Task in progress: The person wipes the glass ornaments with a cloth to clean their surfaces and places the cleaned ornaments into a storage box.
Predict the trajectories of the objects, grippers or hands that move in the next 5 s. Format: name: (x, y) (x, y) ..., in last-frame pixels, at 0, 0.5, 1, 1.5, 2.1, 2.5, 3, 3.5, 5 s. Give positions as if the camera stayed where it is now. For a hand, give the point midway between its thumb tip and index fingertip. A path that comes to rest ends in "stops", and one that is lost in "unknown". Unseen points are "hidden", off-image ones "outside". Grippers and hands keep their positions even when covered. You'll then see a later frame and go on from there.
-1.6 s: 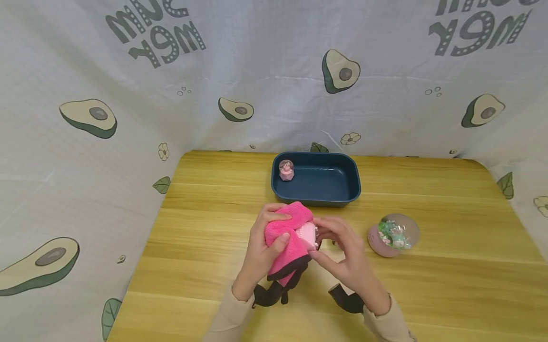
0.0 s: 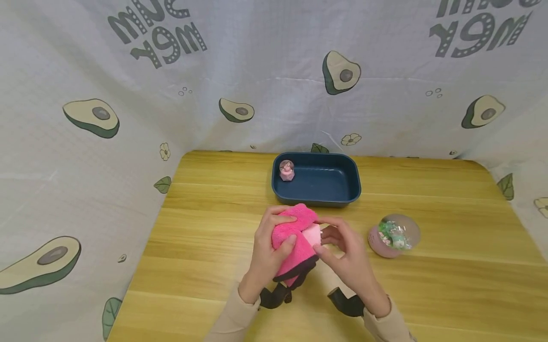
pink cloth with dark trim: (295, 243) (296, 249) (290, 246) (297, 250) (292, 248) (295, 246) (293, 238) (287, 233) (296, 238)
small snow globe with pink base: (309, 236) (311, 241) (305, 237) (313, 242) (309, 240) (310, 238) (314, 233) (322, 225) (315, 235)
left hand: (308, 229) (308, 235) (302, 227) (310, 236) (306, 232) (308, 236) (304, 229) (298, 221) (310, 224)
right hand: (325, 235) (326, 237) (322, 244) (327, 238) (325, 244) (326, 240) (333, 232) (341, 228) (336, 242)

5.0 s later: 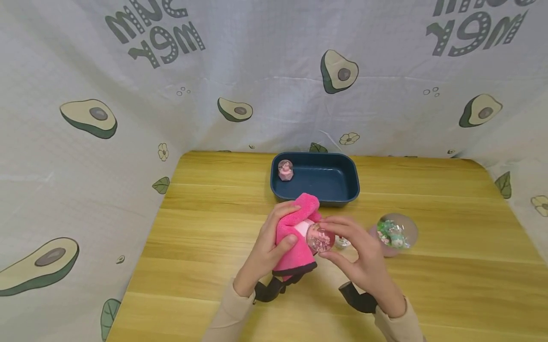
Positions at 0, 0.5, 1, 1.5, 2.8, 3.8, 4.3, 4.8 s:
left hand: (309, 223) (315, 233) (311, 228) (313, 229) (313, 231) (309, 226) (309, 227) (315, 236)
right hand: (335, 241) (332, 234) stops

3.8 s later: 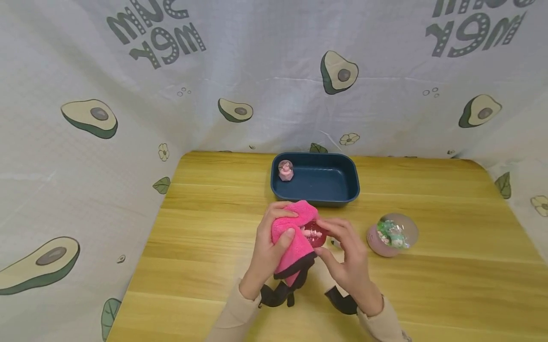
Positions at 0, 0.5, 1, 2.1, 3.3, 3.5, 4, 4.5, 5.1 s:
pink cloth with dark trim: (293, 240) (294, 241) (300, 244) (300, 246) (299, 239) (296, 237) (277, 236) (269, 237) (265, 240)
small snow globe with pink base: (312, 234) (313, 235) (316, 235) (316, 238) (314, 231) (315, 230) (320, 224) (324, 207) (323, 171)
left hand: (309, 225) (309, 226) (314, 236) (314, 233) (312, 229) (308, 227) (287, 222) (277, 223) (274, 226)
right hand: (329, 237) (330, 237) (329, 234) (332, 240) (329, 230) (331, 228) (333, 218) (336, 200) (335, 161)

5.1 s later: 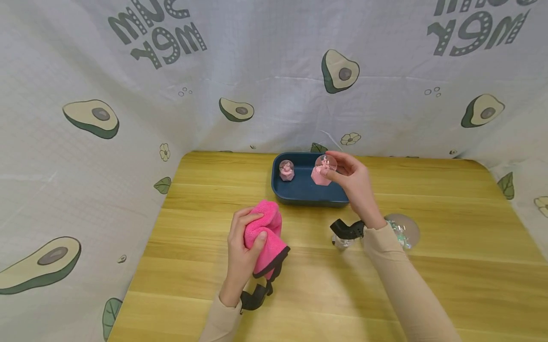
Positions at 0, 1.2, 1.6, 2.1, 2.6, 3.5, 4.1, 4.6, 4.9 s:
small snow globe with pink base: (324, 171) (308, 168) stops
right hand: (336, 161) (318, 160) (318, 163) (317, 164) (318, 164) (340, 154) (371, 180) (374, 224) (363, 236)

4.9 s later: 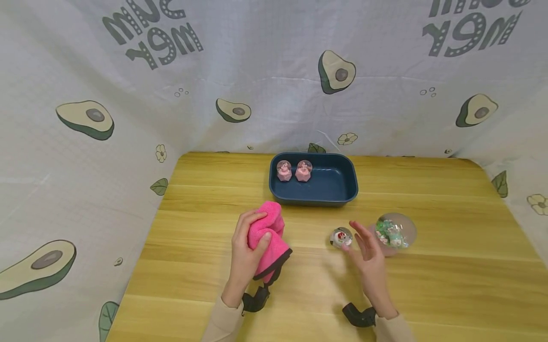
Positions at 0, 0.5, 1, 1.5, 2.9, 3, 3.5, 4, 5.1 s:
pink cloth with dark trim: (269, 240) (269, 240) (270, 241) (271, 241) (277, 240) (278, 240) (283, 242) (290, 239) (294, 245)
Santa snow globe with white base: (341, 238) (341, 238) (342, 238) (338, 240) (338, 234) (333, 236) (325, 231) (316, 237) (312, 239)
left hand: (279, 225) (279, 225) (280, 225) (281, 225) (287, 223) (288, 223) (294, 223) (304, 219) (311, 232)
right hand: (361, 236) (359, 240) (353, 241) (350, 242) (351, 228) (347, 230) (344, 232) (335, 246) (329, 238)

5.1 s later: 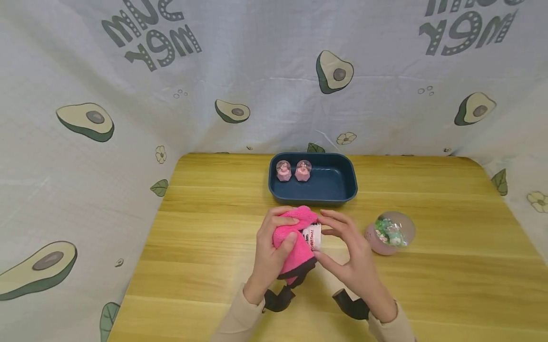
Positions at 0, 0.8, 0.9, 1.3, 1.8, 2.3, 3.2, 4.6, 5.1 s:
right hand: (327, 237) (328, 240) (329, 240) (327, 237) (327, 237) (321, 241) (318, 240) (318, 239) (322, 250)

